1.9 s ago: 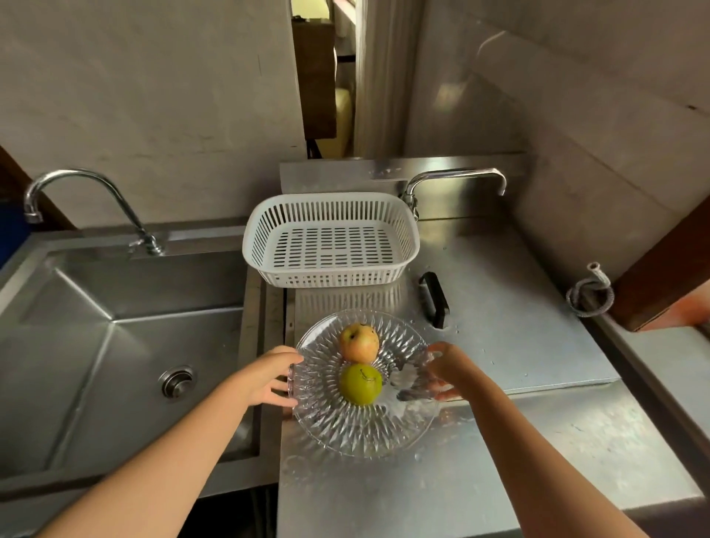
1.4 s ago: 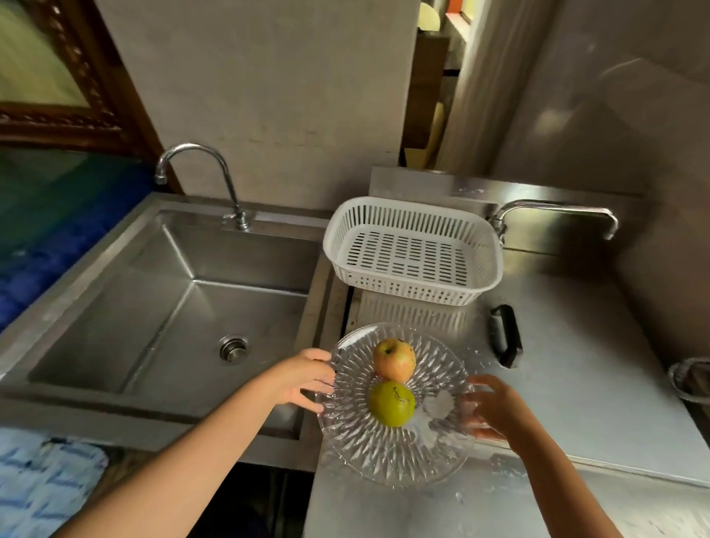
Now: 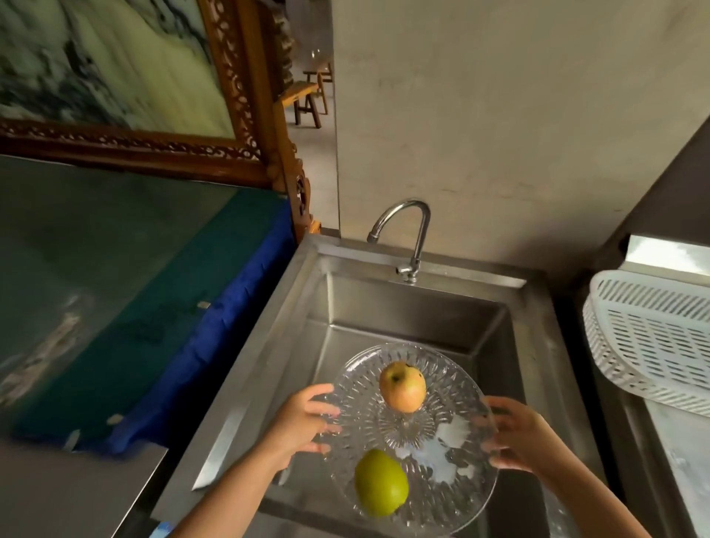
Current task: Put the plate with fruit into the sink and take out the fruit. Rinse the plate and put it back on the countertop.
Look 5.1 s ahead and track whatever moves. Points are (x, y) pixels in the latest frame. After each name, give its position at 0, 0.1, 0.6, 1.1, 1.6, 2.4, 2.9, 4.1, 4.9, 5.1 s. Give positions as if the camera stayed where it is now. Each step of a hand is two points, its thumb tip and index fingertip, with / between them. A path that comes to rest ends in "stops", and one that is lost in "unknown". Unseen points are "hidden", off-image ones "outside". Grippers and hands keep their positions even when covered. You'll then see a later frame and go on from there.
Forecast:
clear patterned glass plate: (412, 437) (407, 426) (399, 405) (389, 414) stops
yellow-red apple: (403, 387) (398, 380) (394, 371) (387, 390) (387, 394) (387, 363) (280, 271) (166, 297) stops
green pear: (382, 483) (369, 461) (391, 403) (377, 411) (378, 412) (362, 382) (236, 297) (130, 324) stops
left hand: (326, 422)/(334, 386) (328, 411)/(336, 380) (344, 394)/(346, 375) (345, 408)/(347, 392) (356, 410)/(353, 384) (370, 390)/(358, 375) (243, 313)/(230, 292) (116, 322)/(87, 314) (344, 390)/(332, 387) (351, 418)/(342, 412)
right hand: (496, 454)/(476, 412) (487, 440)/(467, 404) (456, 417)/(447, 387) (423, 417)/(424, 403) (415, 406)/(422, 389) (380, 370)/(387, 350) (276, 288)/(278, 259) (175, 304)/(183, 274) (412, 391)/(421, 379) (421, 404)/(423, 400)

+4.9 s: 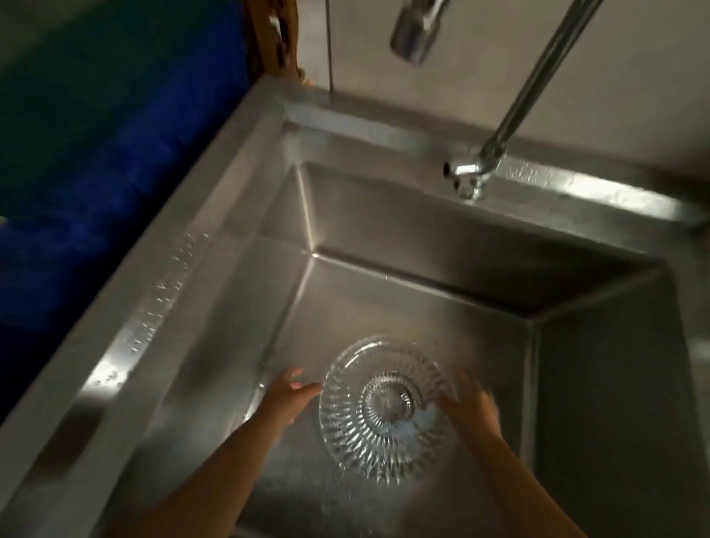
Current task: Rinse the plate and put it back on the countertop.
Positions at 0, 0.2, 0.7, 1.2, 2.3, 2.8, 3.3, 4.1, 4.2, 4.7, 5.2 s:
clear patterned glass plate: (387, 408) (387, 408) (384, 377) (354, 284) (295, 263) (368, 230) (323, 279) (333, 300) (334, 277) (390, 256) (555, 220)
left hand: (321, 386)/(304, 370) (331, 421)/(319, 402) (327, 385)/(322, 357) (278, 319)/(273, 285) (208, 210)/(222, 186) (264, 281)/(280, 260) (224, 284)/(242, 273) (228, 288)/(247, 260) (214, 275)/(238, 243) (222, 282)/(246, 250) (226, 250)/(262, 187)
right hand: (438, 394)/(453, 369) (447, 404)/(449, 393) (452, 380)/(454, 358) (485, 201)/(465, 203) (401, 311)/(390, 289) (503, 203)/(486, 185) (479, 167)/(461, 151) (420, 321)/(422, 296) (428, 318)/(425, 299) (567, 302)/(569, 268) outside

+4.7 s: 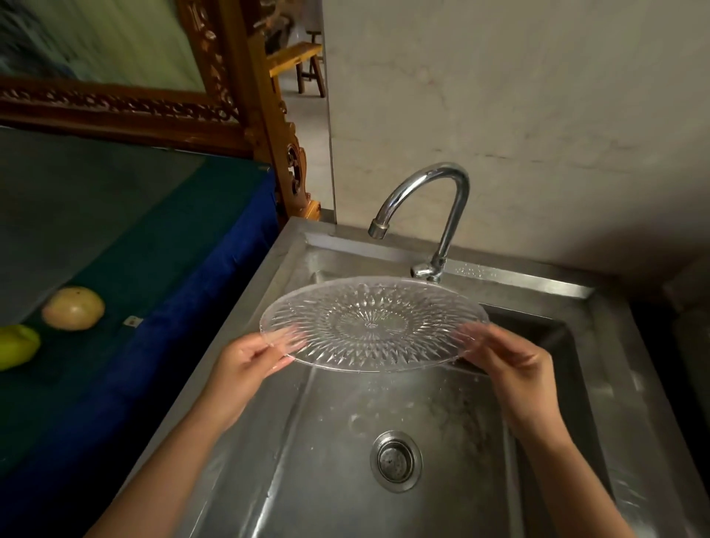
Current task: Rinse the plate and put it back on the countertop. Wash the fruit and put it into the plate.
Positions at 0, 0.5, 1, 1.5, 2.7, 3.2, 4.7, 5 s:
clear patterned glass plate: (374, 324) (420, 307) outside hidden outside outside hidden hidden
left hand: (285, 345)/(298, 326) (304, 324)/(320, 299) (536, 281)/(573, 238) outside outside outside outside outside
right hand: (465, 343)/(459, 325) (521, 339)/(518, 318) outside unknown

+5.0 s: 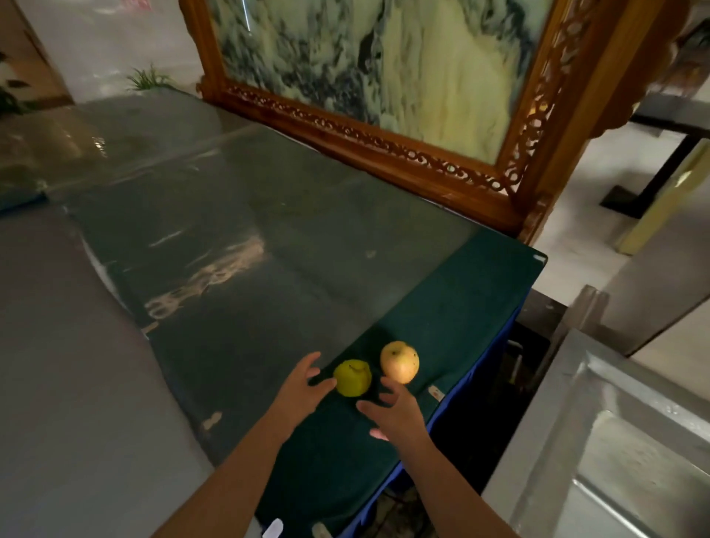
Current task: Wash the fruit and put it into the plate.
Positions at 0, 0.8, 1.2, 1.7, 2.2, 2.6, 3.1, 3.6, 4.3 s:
green pear: (353, 377) (469, 404) outside outside outside outside outside outside outside
left hand: (335, 376)/(321, 352) (473, 415)/(466, 389) outside outside outside outside outside outside outside
right hand: (356, 403)/(379, 378) (485, 428)/(490, 413) outside outside outside outside outside outside outside

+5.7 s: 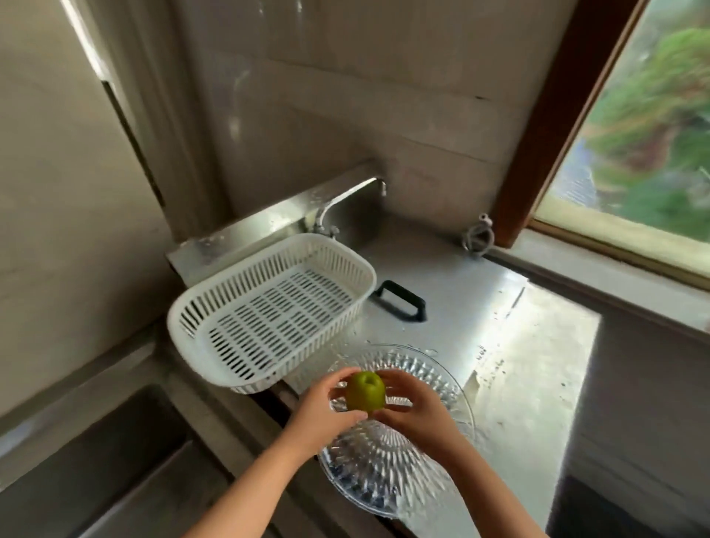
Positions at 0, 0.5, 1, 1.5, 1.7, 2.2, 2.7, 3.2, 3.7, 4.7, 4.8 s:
green pear: (365, 393) (382, 397) (381, 404) stops
left hand: (367, 416)/(365, 368) (380, 418)/(380, 373) (358, 401)/(351, 356) outside outside unknown
right hand: (372, 418)/(372, 377) (387, 422)/(388, 387) (392, 396)/(395, 358) outside outside unknown

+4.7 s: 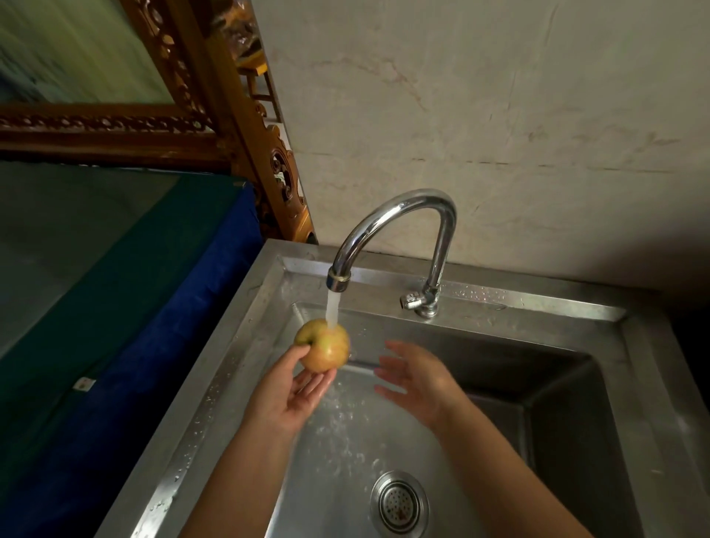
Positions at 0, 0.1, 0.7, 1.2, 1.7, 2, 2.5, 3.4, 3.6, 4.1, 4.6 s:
yellow-red apple: (322, 345) (319, 344) (331, 332) (330, 333) (344, 320) (352, 328) (339, 335) (388, 426) (474, 504) hidden hidden
left hand: (319, 347)/(316, 352) (316, 343)/(313, 348) (338, 349)/(322, 313) (350, 364)/(321, 309) (359, 332)/(345, 321) (354, 335)/(349, 332) (332, 338)/(333, 341) (395, 485)/(392, 417) (458, 529)/(430, 422) unknown
right hand: (384, 347)/(374, 346) (355, 345)/(348, 349) (341, 329)/(326, 322) (336, 355)/(326, 315) (374, 318)/(366, 319) (401, 289)/(399, 306) (404, 296)/(404, 316) (412, 399)/(400, 401) outside/(491, 472) unknown

